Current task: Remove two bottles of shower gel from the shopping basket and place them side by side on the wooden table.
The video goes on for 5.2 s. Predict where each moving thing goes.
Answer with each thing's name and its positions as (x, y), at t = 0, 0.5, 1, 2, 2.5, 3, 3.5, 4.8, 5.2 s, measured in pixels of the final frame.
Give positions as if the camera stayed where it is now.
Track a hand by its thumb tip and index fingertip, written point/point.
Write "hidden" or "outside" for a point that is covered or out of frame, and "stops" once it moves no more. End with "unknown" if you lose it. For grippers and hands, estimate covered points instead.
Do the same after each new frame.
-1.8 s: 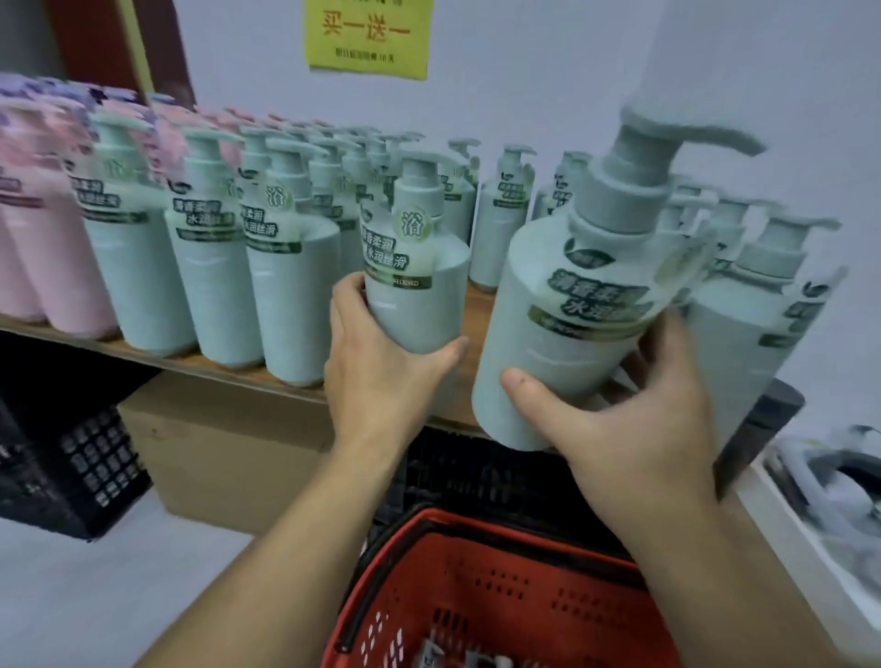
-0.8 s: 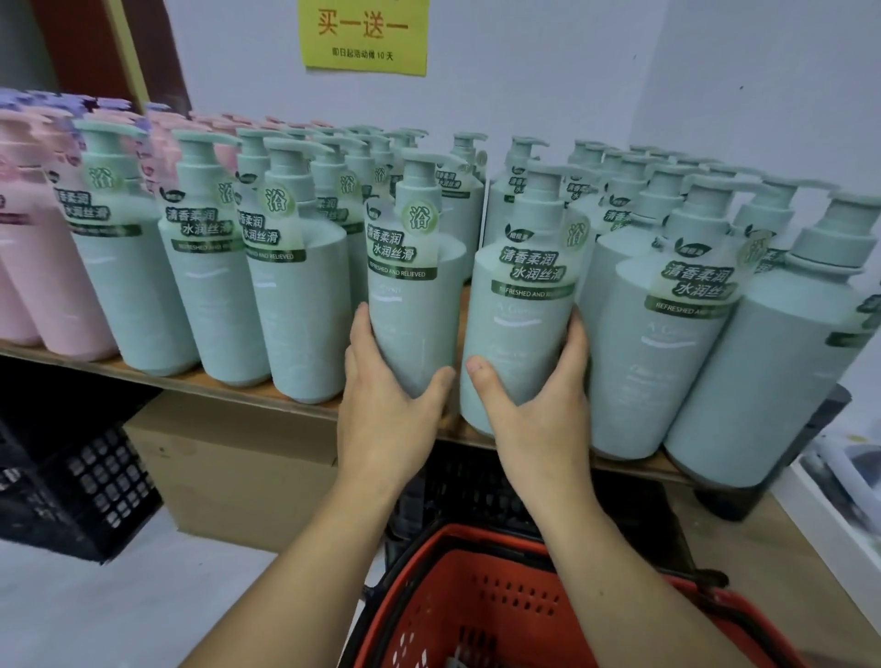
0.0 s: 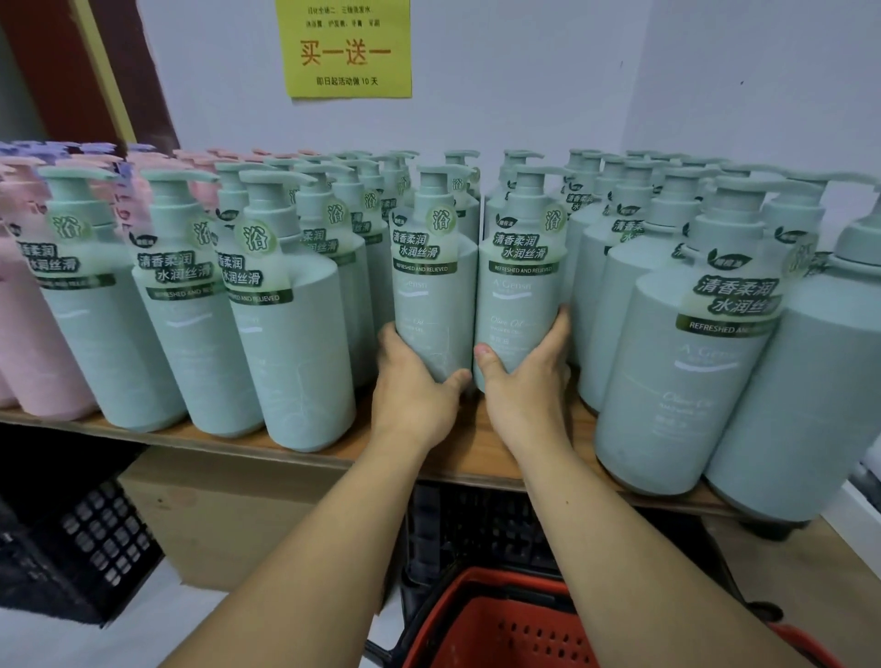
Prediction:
mint green shower gel pump bottle: (434, 289) (449, 265) (454, 252) (452, 248) (450, 250) (451, 310) stops
mint green shower gel pump bottle: (520, 287) (521, 265) (520, 251) (523, 251) (518, 251) (520, 249) hidden hidden (511, 277)
left hand: (468, 369)/(408, 326) (479, 331)/(425, 306) (480, 312)/(436, 303) (467, 312)/(434, 291) (465, 313)/(440, 294) (477, 334)/(448, 309) outside outside outside
right hand: (479, 345)/(565, 302) (489, 313)/(565, 299) (492, 294)/(561, 286) (510, 299)/(555, 282) (501, 297)/(548, 282) (502, 300)/(547, 291) (480, 454)/(488, 414) outside outside

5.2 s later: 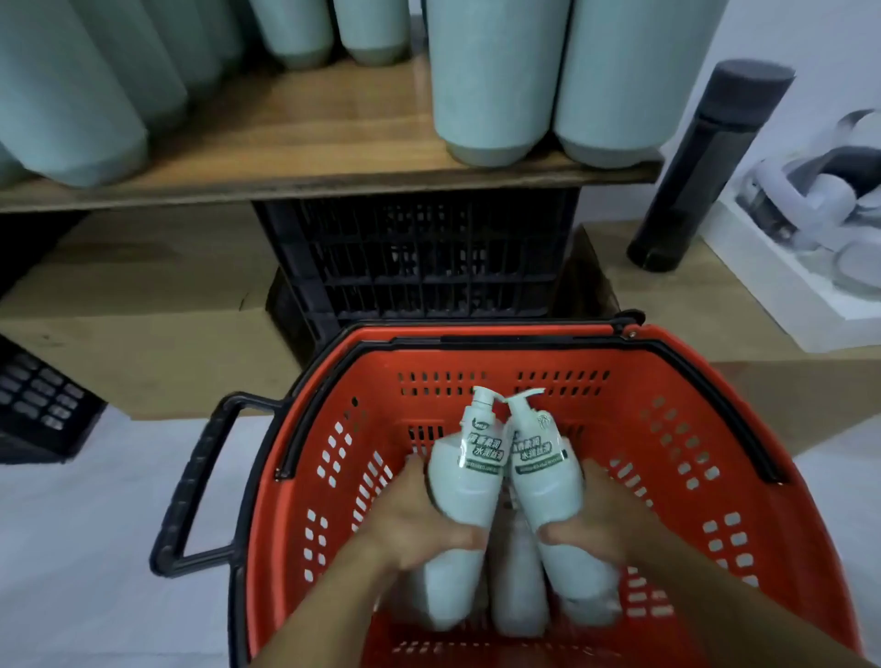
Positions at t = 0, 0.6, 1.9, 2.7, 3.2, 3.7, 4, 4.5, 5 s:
mint green shower gel pump bottle: (461, 512) hidden outside outside outside outside outside outside outside
mint green shower gel pump bottle: (559, 510) outside outside outside outside outside outside outside outside
left hand: (485, 539)/(455, 473) (130, 147)/outside (243, 90)/(116, 11) (272, 56)/(204, 21) (279, 46)/(233, 19) (289, 39)/(238, 14) (286, 36)/(228, 8) (291, 47)/(238, 3) (309, 56)/(249, 31)
right hand: (538, 541)/(557, 480) (316, 206)/(426, 1) (257, 107)/outside (307, 55)/outside (309, 43)/outside (319, 23)/outside (323, 21)/outside (331, 29)/outside (334, 25)/outside

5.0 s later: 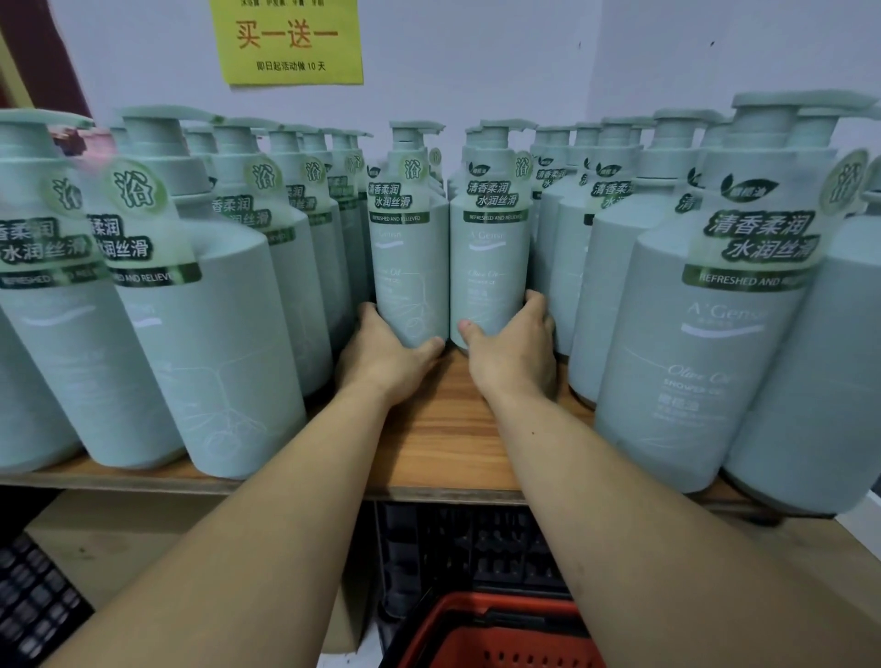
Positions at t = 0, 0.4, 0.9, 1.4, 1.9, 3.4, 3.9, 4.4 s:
mint green shower gel pump bottle: (409, 251) (406, 251) (405, 252) (391, 266) (391, 266) (391, 266) (391, 266) hidden
mint green shower gel pump bottle: (490, 248) (487, 247) (485, 247) (472, 270) (472, 270) (472, 270) (472, 270) hidden
mint green shower gel pump bottle: hidden hidden hidden hidden outside outside outside (376, 331)
mint green shower gel pump bottle: hidden hidden hidden hidden outside outside outside (694, 384)
left hand: (443, 336)/(391, 312) (436, 337)/(387, 316) (434, 339)/(391, 312) (492, 459)/(459, 374) outside outside outside (456, 396)/(348, 288)
right hand: (467, 315)/(529, 289) (466, 320)/(526, 286) (455, 318)/(523, 290) (427, 454)/(467, 358) outside outside unknown

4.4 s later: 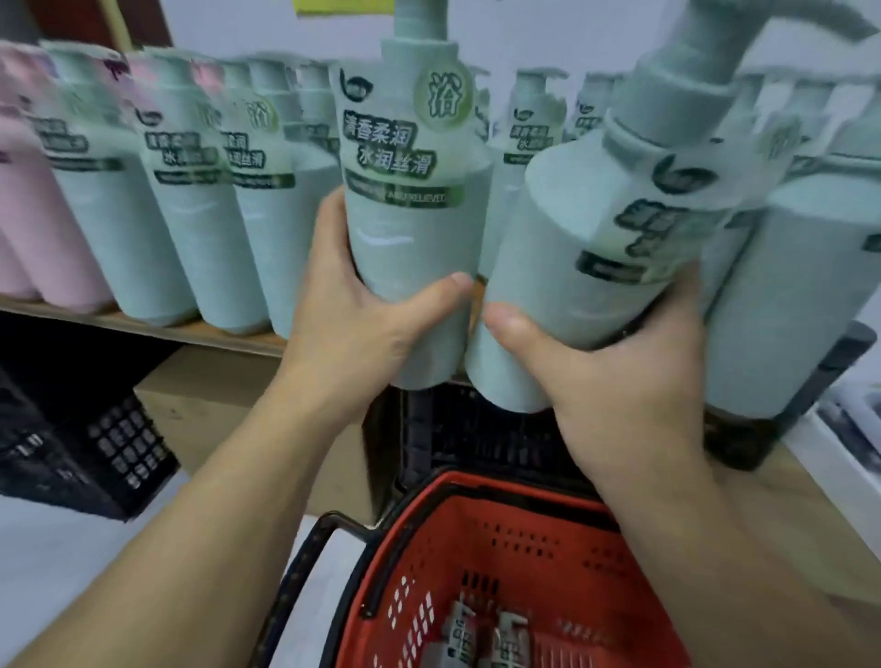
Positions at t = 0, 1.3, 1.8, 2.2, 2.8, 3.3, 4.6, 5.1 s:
mint green shower gel pump bottle: (416, 220) (430, 216) (441, 206) (442, 201) (435, 205) (433, 192) stops
mint green shower gel pump bottle: (592, 255) (523, 222) (525, 210) (525, 207) (530, 213) (530, 196) stops
mint green shower gel pump bottle: (452, 645) (452, 645) (452, 645) (452, 645) (452, 645) (452, 645) outside (452, 594)
mint green shower gel pump bottle: (508, 647) (508, 647) (508, 647) (508, 647) (508, 647) (508, 647) outside (576, 625)
left hand: (464, 278)/(399, 199) (453, 312)/(407, 253) (462, 296)/(421, 237) (467, 290)/(421, 231) (455, 283)/(413, 230) (479, 406)/(459, 352) outside (477, 664)/(444, 531)
right hand: (528, 323)/(643, 245) (471, 303)/(549, 264) (474, 283)/(549, 253) (473, 279)/(551, 249) (481, 269)/(558, 246) (526, 502)/(532, 460) outside (545, 666)/(591, 549)

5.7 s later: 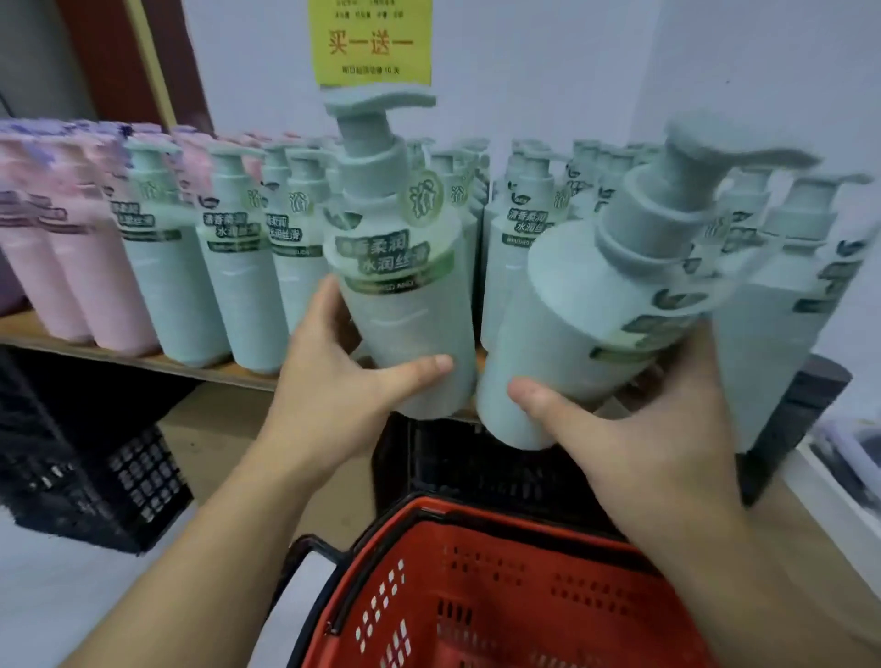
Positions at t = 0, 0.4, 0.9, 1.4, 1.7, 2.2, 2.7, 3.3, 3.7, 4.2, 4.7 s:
mint green shower gel pump bottle: (438, 249) (438, 249) (438, 249) (438, 249) (438, 249) (445, 241) (448, 232) (440, 200) stops
mint green shower gel pump bottle: (520, 248) (520, 248) (520, 248) (520, 248) (520, 248) (526, 237) (517, 232) (516, 192) stops
mint green shower gel pump bottle: (402, 282) (429, 296) (431, 301) (435, 180) (439, 251) (432, 247) stops
mint green shower gel pump bottle: (592, 310) (526, 304) (518, 287) (532, 98) (524, 212) (531, 239) stops
left hand: (453, 368)/(404, 282) (454, 336)/(406, 269) (472, 341)/(407, 286) (473, 107)/(461, 92) (439, 167)/(439, 173) (455, 141)/(471, 141) (459, 154)/(464, 167) (481, 139)/(474, 154) (486, 151)/(476, 161) (491, 143)/(479, 155) (477, 150)/(476, 157)
right hand: (530, 383)/(620, 286) (472, 324)/(555, 260) (456, 316)/(544, 286) (555, 104)/(561, 93) (513, 156)/(499, 159) (531, 132)/(544, 150) (522, 173)/(512, 174) (523, 159)/(515, 164) (522, 155)/(519, 158) (518, 159)/(504, 161) (519, 144)/(516, 149)

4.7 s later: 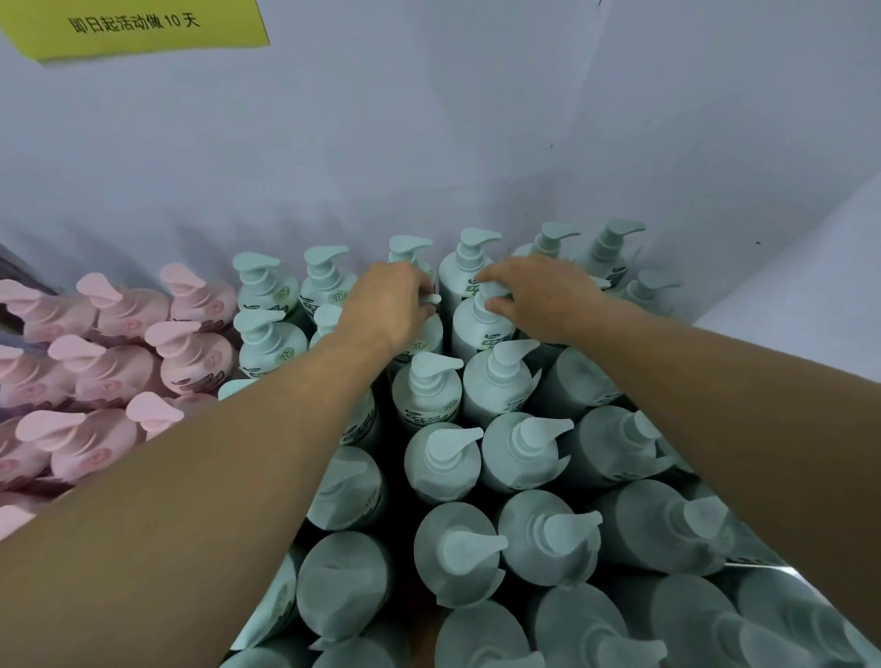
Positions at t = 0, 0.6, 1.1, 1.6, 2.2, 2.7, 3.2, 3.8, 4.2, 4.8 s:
left hand: (430, 301)/(425, 295) (610, 411)/(583, 359) (747, 548)/(714, 504) (682, 518)/(676, 514) (741, 642)/(731, 605) outside/(740, 606) (697, 520)/(679, 510) (666, 443)/(640, 401) (635, 438)/(624, 418) (638, 348)/(624, 318)
right hand: (487, 293)/(475, 270) (859, 405)/(848, 374) outside/(851, 621) (846, 647)/(812, 585) (825, 643)/(793, 588) outside/(806, 588) (794, 519)/(763, 486) (732, 437)/(709, 382) (726, 433)/(706, 401) (692, 342)/(675, 296)

